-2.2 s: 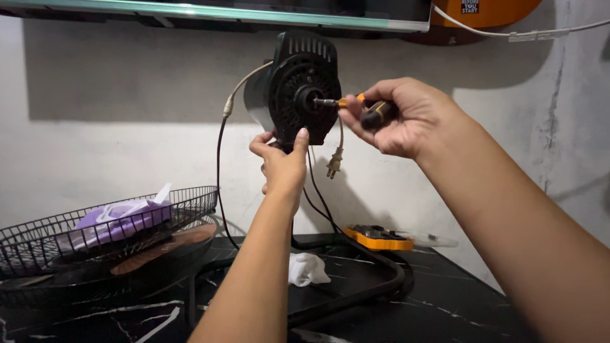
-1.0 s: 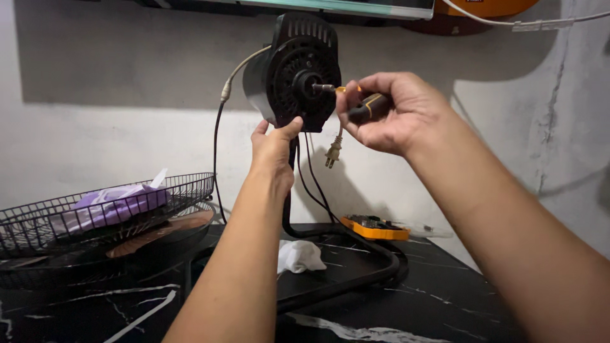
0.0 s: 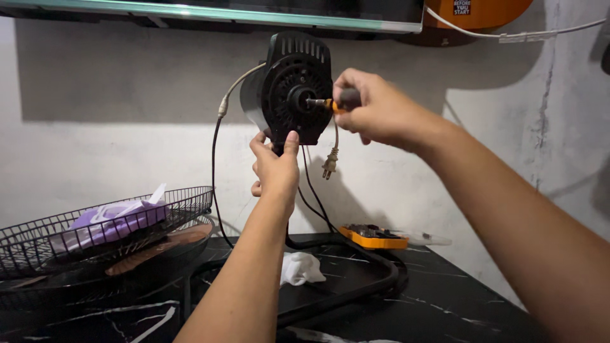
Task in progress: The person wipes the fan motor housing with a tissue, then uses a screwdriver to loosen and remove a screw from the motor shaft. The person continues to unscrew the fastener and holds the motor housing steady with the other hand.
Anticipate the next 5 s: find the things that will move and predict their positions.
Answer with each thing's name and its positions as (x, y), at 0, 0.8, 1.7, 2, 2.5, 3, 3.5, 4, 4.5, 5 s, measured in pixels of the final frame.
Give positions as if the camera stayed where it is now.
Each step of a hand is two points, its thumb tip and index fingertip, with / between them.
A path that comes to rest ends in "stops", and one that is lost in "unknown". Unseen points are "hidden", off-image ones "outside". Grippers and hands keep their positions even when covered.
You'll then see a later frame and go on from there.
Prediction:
orange and black T-handle screwdriver: (337, 103) (341, 115) (351, 101) (360, 104) (361, 105) (361, 97) (360, 95) (364, 109) (354, 101) (357, 108)
left hand: (295, 136)/(265, 135) (294, 137)/(270, 139) (303, 137)/(268, 169) (336, 93)/(342, 106) (339, 95)/(342, 100) (337, 91)/(343, 95) (337, 95)/(343, 95) (335, 100)/(341, 93) (332, 97)/(341, 92) (330, 99)/(338, 97)
right hand: (337, 121)/(339, 102) (338, 100)/(339, 103) (368, 114)/(348, 109) (366, 120)/(349, 114) (375, 88)/(370, 107) (395, 107)/(371, 74) (374, 112)/(364, 98) (384, 91)/(379, 112) (369, 111)/(365, 85) (373, 119)/(361, 85)

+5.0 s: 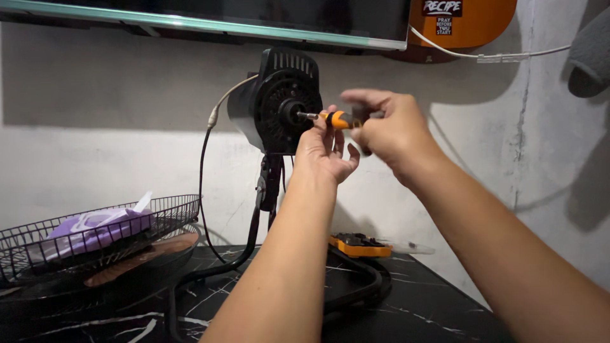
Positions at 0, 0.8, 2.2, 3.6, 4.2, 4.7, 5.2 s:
orange and black T-handle screwdriver: (341, 120) (347, 121) (340, 134) (348, 128) (344, 127) (338, 135) (340, 124)
right hand: (356, 131)/(345, 98) (359, 128)/(357, 109) (363, 138)/(364, 157) (368, 144)/(358, 106) (356, 132)/(356, 127) (377, 120)/(371, 128) (348, 133)/(351, 110)

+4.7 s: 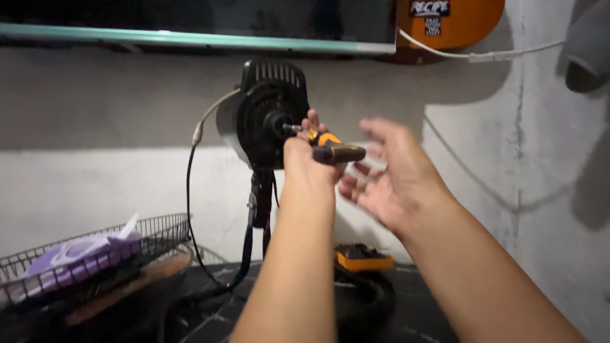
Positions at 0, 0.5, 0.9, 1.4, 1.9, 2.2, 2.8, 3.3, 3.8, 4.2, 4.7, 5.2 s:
orange and black T-handle screwdriver: (329, 144) (329, 134) (331, 142) (328, 134) (333, 143) (342, 146) (357, 147) (322, 138) (307, 135) (294, 134) (298, 132) (292, 148)
left hand: (303, 131)/(304, 119) (300, 126)/(301, 117) (302, 129)/(299, 120) (302, 126)/(300, 115) (305, 125)/(302, 116) (294, 165)/(295, 175) (273, 184)/(268, 179) (283, 195)/(239, 182) (261, 165)/(269, 170) (272, 131)/(291, 138) (286, 123)/(298, 123) (282, 125)/(295, 126)
right hand: (366, 130)/(361, 137) (336, 145)/(339, 120) (375, 137)/(378, 157) (336, 134)/(342, 107) (361, 126)/(328, 152) (363, 138)/(359, 141) (378, 138)/(373, 143) (330, 142)/(341, 117) (304, 150)/(318, 113) (275, 162)/(276, 123) (276, 153)/(293, 119) (279, 180)/(271, 133)

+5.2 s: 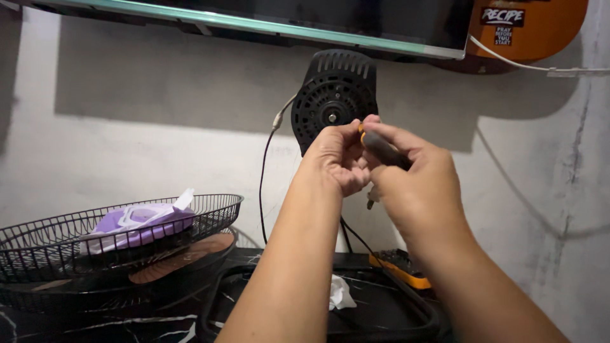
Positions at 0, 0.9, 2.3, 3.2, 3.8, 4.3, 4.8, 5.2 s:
orange and black T-handle screwdriver: (374, 142) (386, 139) (404, 127) (392, 134) (394, 130) (377, 144) (388, 144) (389, 149)
left hand: (356, 118)/(371, 120) (360, 121)/(372, 114) (369, 113)/(375, 115) (365, 120)/(369, 114) (361, 118)/(373, 115) (356, 117)/(360, 115) (360, 123)/(371, 122) (361, 124)/(370, 120)
right hand: (373, 171)/(367, 123) (409, 140)/(413, 141) (428, 144)/(427, 109) (457, 133)/(454, 145) (415, 127)/(408, 135) (428, 145)/(446, 145) (410, 139)/(408, 124) (439, 138)/(424, 162)

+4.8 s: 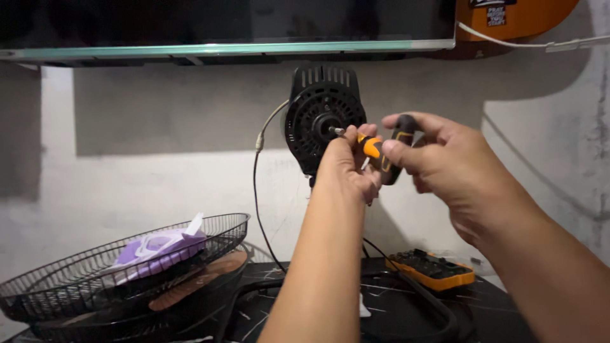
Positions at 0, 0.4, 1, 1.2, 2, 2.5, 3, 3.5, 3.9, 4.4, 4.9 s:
orange and black T-handle screwdriver: (376, 149) (383, 152) (383, 146) (378, 148) (370, 142) (375, 138) (381, 142) (387, 139) (383, 132) (389, 135) (390, 149)
left hand: (350, 129)/(361, 128) (352, 131)/(359, 125) (354, 125)/(367, 124) (354, 129)/(366, 133) (350, 131)/(359, 127) (358, 129)/(363, 127) (356, 129)/(370, 129) (367, 129)/(375, 120) (362, 124)/(366, 133) (363, 129)/(373, 122) (364, 135)/(375, 127)
right hand: (389, 144)/(388, 129) (423, 138)/(414, 163) (392, 149)/(392, 139) (386, 158)/(381, 144) (398, 135)/(400, 144) (404, 108)/(412, 112) (392, 143)/(396, 151) (411, 131)/(444, 124) (393, 151)/(395, 121) (400, 140)/(407, 129) (399, 174)/(394, 138)

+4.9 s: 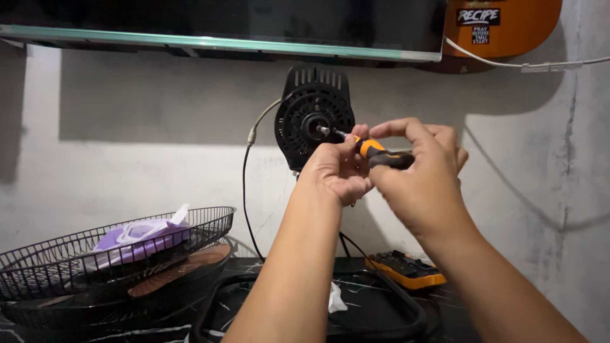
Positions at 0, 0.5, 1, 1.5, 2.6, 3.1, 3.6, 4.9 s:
orange and black T-handle screwdriver: (374, 151) (348, 165) (325, 145) (317, 140) (313, 126) (302, 127) (291, 118) (254, 137)
left hand: (351, 136)/(361, 129) (290, 138)/(293, 145) (279, 134)/(270, 118) (283, 137)/(268, 117) (280, 134)/(271, 119) (304, 118)/(296, 136) (293, 125)/(295, 123) (243, 124)/(268, 128)
right hand: (379, 173)/(377, 139) (348, 151)/(348, 160) (322, 132)/(322, 140) (308, 129)/(318, 132) (301, 127)/(305, 118) (302, 152)/(291, 135) (301, 127)/(322, 84) (310, 127)/(305, 111)

